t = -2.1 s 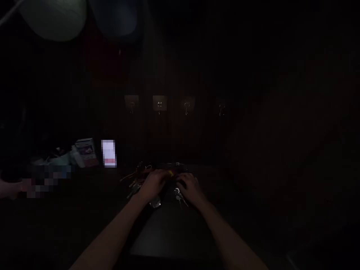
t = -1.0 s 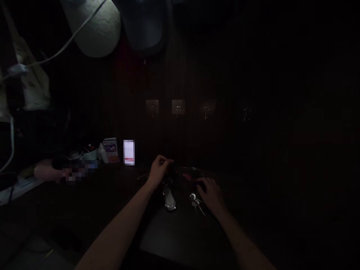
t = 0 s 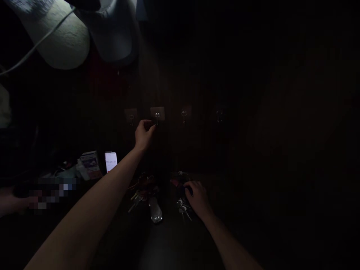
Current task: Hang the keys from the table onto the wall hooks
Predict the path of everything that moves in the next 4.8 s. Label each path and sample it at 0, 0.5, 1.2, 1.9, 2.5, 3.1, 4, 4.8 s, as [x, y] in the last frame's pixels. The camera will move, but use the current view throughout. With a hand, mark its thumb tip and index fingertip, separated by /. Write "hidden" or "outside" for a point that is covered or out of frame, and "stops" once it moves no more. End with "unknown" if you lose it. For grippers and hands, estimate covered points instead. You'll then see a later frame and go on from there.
dark blue key tag: [183, 189] [183, 189] [183, 189] [186, 190] [186, 189] [182, 189] [196, 186] hidden
silver car-shaped key fob: [155, 211] [155, 211] [155, 211] [152, 215] [149, 219] [148, 218] [147, 219] [142, 204]
left hand: [155, 126]/[153, 123] [159, 128]/[158, 125] [165, 162]/[162, 155] [178, 197]/[182, 185] [162, 190]/[164, 188] [156, 188]/[165, 182] [160, 195]/[167, 191] [172, 192]/[177, 188]
right hand: [187, 188]/[184, 188] [187, 189]/[183, 189] [189, 187]/[185, 187] [195, 187]/[189, 177] [195, 187]/[190, 176] [188, 188]/[182, 179] [203, 188]/[198, 184] [181, 193]/[180, 193]

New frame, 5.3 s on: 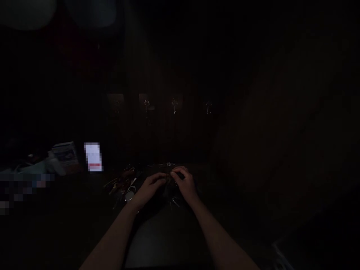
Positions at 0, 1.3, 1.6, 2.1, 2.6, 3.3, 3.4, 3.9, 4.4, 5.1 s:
small dark key set: [169, 180] [166, 176] [165, 175] [165, 179] [166, 176] [161, 177] [158, 175] [146, 150] [146, 117] [147, 119]
left hand: [166, 180]/[170, 176] [162, 176]/[165, 171] [160, 174]/[163, 169] [164, 179]/[165, 173] [159, 174]/[163, 170] [159, 173]/[159, 174] [155, 170]/[155, 170] [148, 144]/[147, 144] [145, 109]/[146, 110] [145, 112]/[144, 113]
right hand: [172, 172]/[172, 176] [169, 171]/[169, 172] [170, 173]/[168, 169] [165, 175]/[167, 175] [171, 171]/[168, 169] [166, 176]/[163, 176] [166, 176]/[163, 176] [188, 170]/[184, 171] [186, 172]/[183, 173] [185, 172]/[183, 173]

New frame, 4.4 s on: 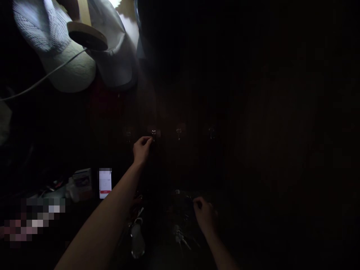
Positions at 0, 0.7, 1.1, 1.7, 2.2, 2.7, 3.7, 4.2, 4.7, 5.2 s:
left hand: [152, 139]/[153, 139] [152, 140]/[152, 141] [152, 144]/[153, 141] [158, 174]/[156, 167] [169, 208]/[172, 200] [166, 214]/[174, 209] [155, 208]/[155, 205] [157, 210]/[160, 208] [161, 223]/[162, 225] [170, 206]/[172, 210]
right hand: [196, 202]/[193, 203] [196, 203]/[193, 203] [196, 203]/[193, 204] [196, 204]/[192, 203] [197, 205]/[191, 204] [199, 205]/[193, 203] [183, 225]/[181, 224] [172, 233]/[170, 228] [183, 217]/[180, 217] [173, 213]/[172, 212]

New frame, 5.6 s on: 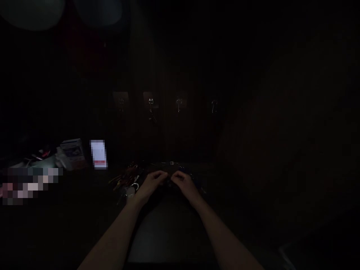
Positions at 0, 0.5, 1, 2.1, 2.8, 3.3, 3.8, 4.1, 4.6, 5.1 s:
small metal keys on a ring: [169, 180] [173, 180] [172, 179] [161, 158] [150, 117] [153, 117] stops
left hand: [169, 174]/[170, 177] [171, 178]/[173, 174] [170, 178]/[173, 172] [162, 154]/[159, 158] [149, 109]/[146, 112] [149, 115]/[148, 117] [155, 140]/[155, 139] [161, 161]/[161, 158] [173, 189]/[181, 182] [174, 191]/[176, 190]
right hand: [171, 177]/[172, 181] [176, 171]/[176, 177] [175, 171]/[175, 176] [179, 171]/[177, 171] [179, 172]/[177, 172] [180, 171]/[177, 172] [181, 170]/[179, 172] [182, 170]/[179, 170] [186, 168]/[183, 169] [186, 168]/[184, 169]

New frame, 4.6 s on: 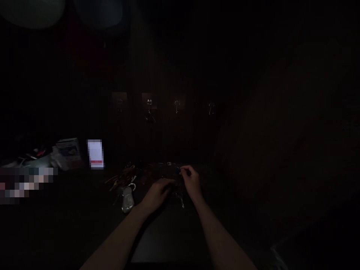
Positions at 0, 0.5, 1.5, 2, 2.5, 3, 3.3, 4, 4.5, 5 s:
dark key on a ring: hidden hidden hidden [169, 181] [167, 178] [166, 154] [161, 135] [151, 120] stops
left hand: [170, 189]/[178, 183] [170, 191]/[173, 190] [169, 187]/[169, 191] [168, 180]/[169, 180] [164, 175]/[165, 178] [147, 164]/[149, 164] [146, 164]/[148, 164] [146, 164]/[151, 164] stops
right hand: [182, 169]/[180, 170] [183, 169]/[181, 170] [182, 188]/[180, 188] [172, 175]/[172, 175] [169, 173]/[169, 175] [167, 147]/[167, 149] [161, 126]/[162, 129] [151, 114]/[151, 116] [159, 129]/[158, 131] [169, 161]/[170, 164]

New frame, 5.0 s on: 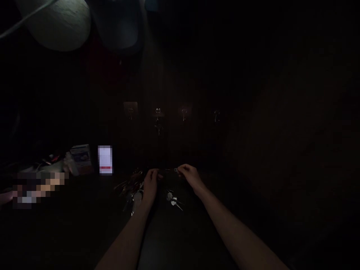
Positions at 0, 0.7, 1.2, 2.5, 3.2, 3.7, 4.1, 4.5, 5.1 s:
bunch of silver keys: [173, 200] [171, 198] [174, 199] [177, 184] [174, 184] [175, 186] [178, 183] [180, 184] [176, 183]
left hand: [156, 170]/[159, 171] [153, 171]/[155, 170] [152, 171]/[154, 170] [173, 183]/[174, 184] [170, 179]/[171, 182] [174, 181]/[174, 185] [177, 184]/[181, 184] [179, 190]/[177, 180] [179, 193]/[178, 180]
right hand: [178, 168]/[178, 170] [173, 202]/[173, 197] [176, 193]/[175, 194] [181, 179]/[183, 181] [180, 183]/[180, 183] [178, 184]/[178, 186] [183, 177]/[183, 180] stops

